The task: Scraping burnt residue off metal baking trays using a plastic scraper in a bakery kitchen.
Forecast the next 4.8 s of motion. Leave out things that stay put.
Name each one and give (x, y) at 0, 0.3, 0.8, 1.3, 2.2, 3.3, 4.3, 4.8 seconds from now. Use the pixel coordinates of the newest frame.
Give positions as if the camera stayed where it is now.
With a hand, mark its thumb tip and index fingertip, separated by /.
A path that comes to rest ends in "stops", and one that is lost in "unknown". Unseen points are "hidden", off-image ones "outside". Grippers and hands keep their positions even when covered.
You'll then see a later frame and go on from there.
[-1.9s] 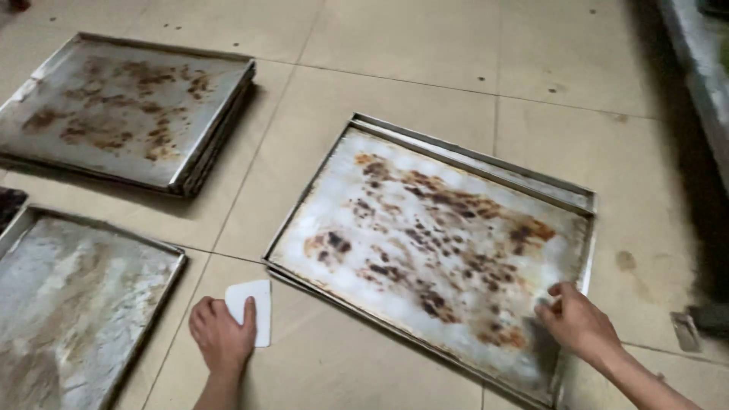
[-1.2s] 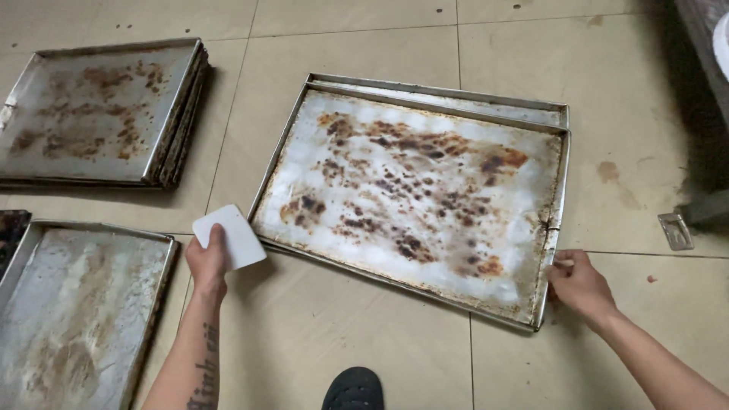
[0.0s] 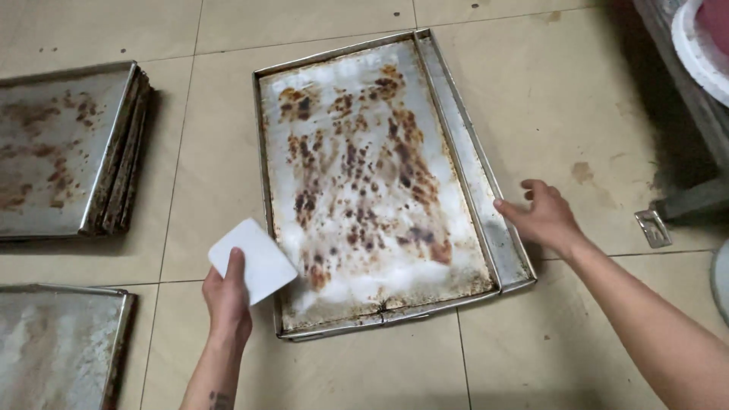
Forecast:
white plastic scraper: (253, 262) (283, 306) (240, 204) (224, 292) (200, 225) (265, 238) (441, 237) (252, 136)
baking tray with dark burnt spots: (364, 182) (361, 183) (383, 194) (373, 191) (380, 224) (381, 216) stops
baking tray with three brown patches: (473, 165) (468, 169) (493, 219) (466, 259) (434, 349) (441, 338) stops
left hand: (238, 253)/(242, 247) (261, 297)/(271, 295) (222, 198)/(229, 195) (209, 279)/(219, 278) (198, 238)/(185, 226) (273, 246)/(264, 242) (439, 249)/(431, 231) (257, 155)/(250, 147)
right hand: (489, 209)/(517, 192) (457, 223)/(496, 213) (373, 328)/(369, 332) (531, 181)/(553, 172) (531, 307)/(537, 281) (522, 265)/(536, 244) (526, 237)/(538, 224) (527, 243)/(537, 227)

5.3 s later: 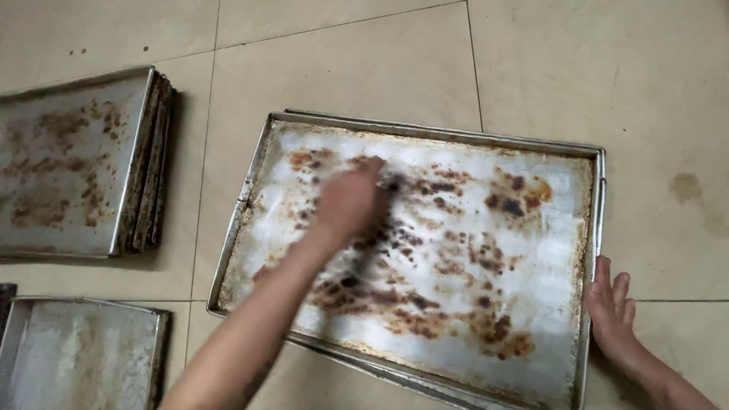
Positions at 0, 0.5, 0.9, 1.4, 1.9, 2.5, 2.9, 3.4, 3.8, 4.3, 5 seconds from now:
white plastic scraper: (376, 173) (385, 147) (366, 152) (519, 220) (451, 156) (570, 270) (597, 175) (579, 260) (556, 316) (525, 200) (541, 342)
left hand: (387, 189)/(379, 169) (377, 156)/(373, 150) (370, 174)/(369, 156) (489, 228)/(491, 218) (443, 163)/(438, 155) (568, 279)/(599, 270) (579, 191)/(602, 177) (571, 268)/(571, 257) (568, 336)/(572, 323) (508, 215)/(518, 203) (562, 359)/(536, 333)
right hand: (589, 286)/(605, 261) (593, 290)/(606, 266) (587, 285)/(598, 257) (590, 286)/(601, 260) (589, 288)/(598, 261) (597, 287)/(601, 258) (594, 289)/(599, 260) (599, 290)/(602, 260) (601, 290)/(601, 260) (597, 291)/(601, 262) (599, 377)/(599, 331)

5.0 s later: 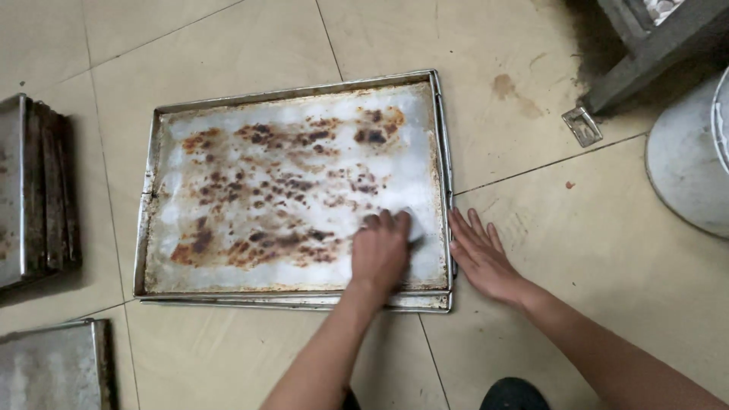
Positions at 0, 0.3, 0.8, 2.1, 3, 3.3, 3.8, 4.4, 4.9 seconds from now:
white plastic scraper: (401, 230) (385, 233) (388, 245) (482, 212) hidden (565, 144) (118, 308) (160, 348) (165, 349)
baking tray with dark burnt spots: (294, 188) (294, 188) (294, 188) (299, 192) (348, 148) (309, 192) (314, 194) (181, 98) (43, 197)
left hand: (418, 238)/(396, 225) (387, 259)/(384, 232) (388, 248)/(362, 225) (482, 208)/(476, 177) unknown
right hand: (452, 245)/(452, 212) (454, 252)/(455, 218) (454, 255)/(454, 220) (542, 209)/(485, 206) (576, 255)/(551, 241) (485, 242)/(481, 233) (456, 227)/(459, 227) (214, 124)/(231, 126) (51, 197)/(61, 200)

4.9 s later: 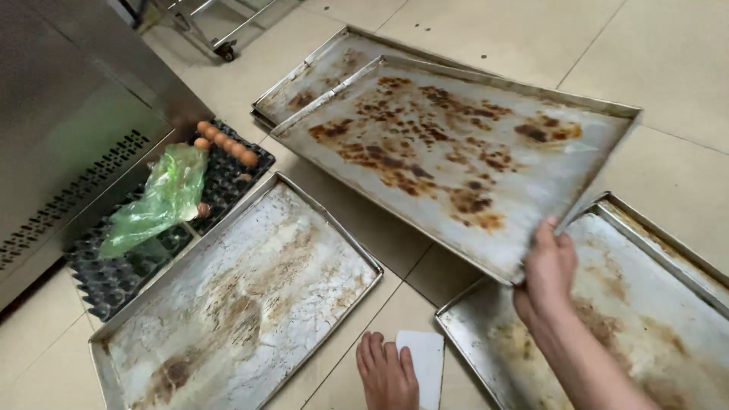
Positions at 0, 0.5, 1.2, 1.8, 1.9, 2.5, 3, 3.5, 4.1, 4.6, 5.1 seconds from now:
white plastic scraper: (419, 367) (423, 367) (411, 351) (414, 358) (413, 360) (423, 379) (420, 373) (419, 373) (413, 365) (261, 292) (389, 398)
baking tray with dark burnt spots: (444, 154) (380, 106) (380, 106) (380, 106) (380, 106) (380, 106) (380, 106) hidden hidden hidden hidden
baking tray with three brown patches: (592, 330) (592, 330) (592, 369) outside outside outside (462, 117) (386, 103) stops
baking tray with brown speckles: (666, 245) (666, 245) (666, 245) (666, 245) (666, 245) (666, 245) (666, 245) (666, 245) (643, 388) outside hidden
left hand: (405, 349)/(394, 346) (416, 350)/(395, 342) (416, 343)/(384, 334) (421, 350)/(386, 334) (422, 351)/(387, 336) (423, 364)/(396, 356) (417, 354)/(392, 350) (419, 357)/(393, 353) (417, 357)/(389, 349) (268, 285)/(235, 274) (388, 385)/(367, 372)
right hand: (551, 219)/(535, 217) (571, 210)/(553, 196) outside outside outside outside (530, 184)/(535, 176) (539, 230)/(542, 209) outside outside unknown

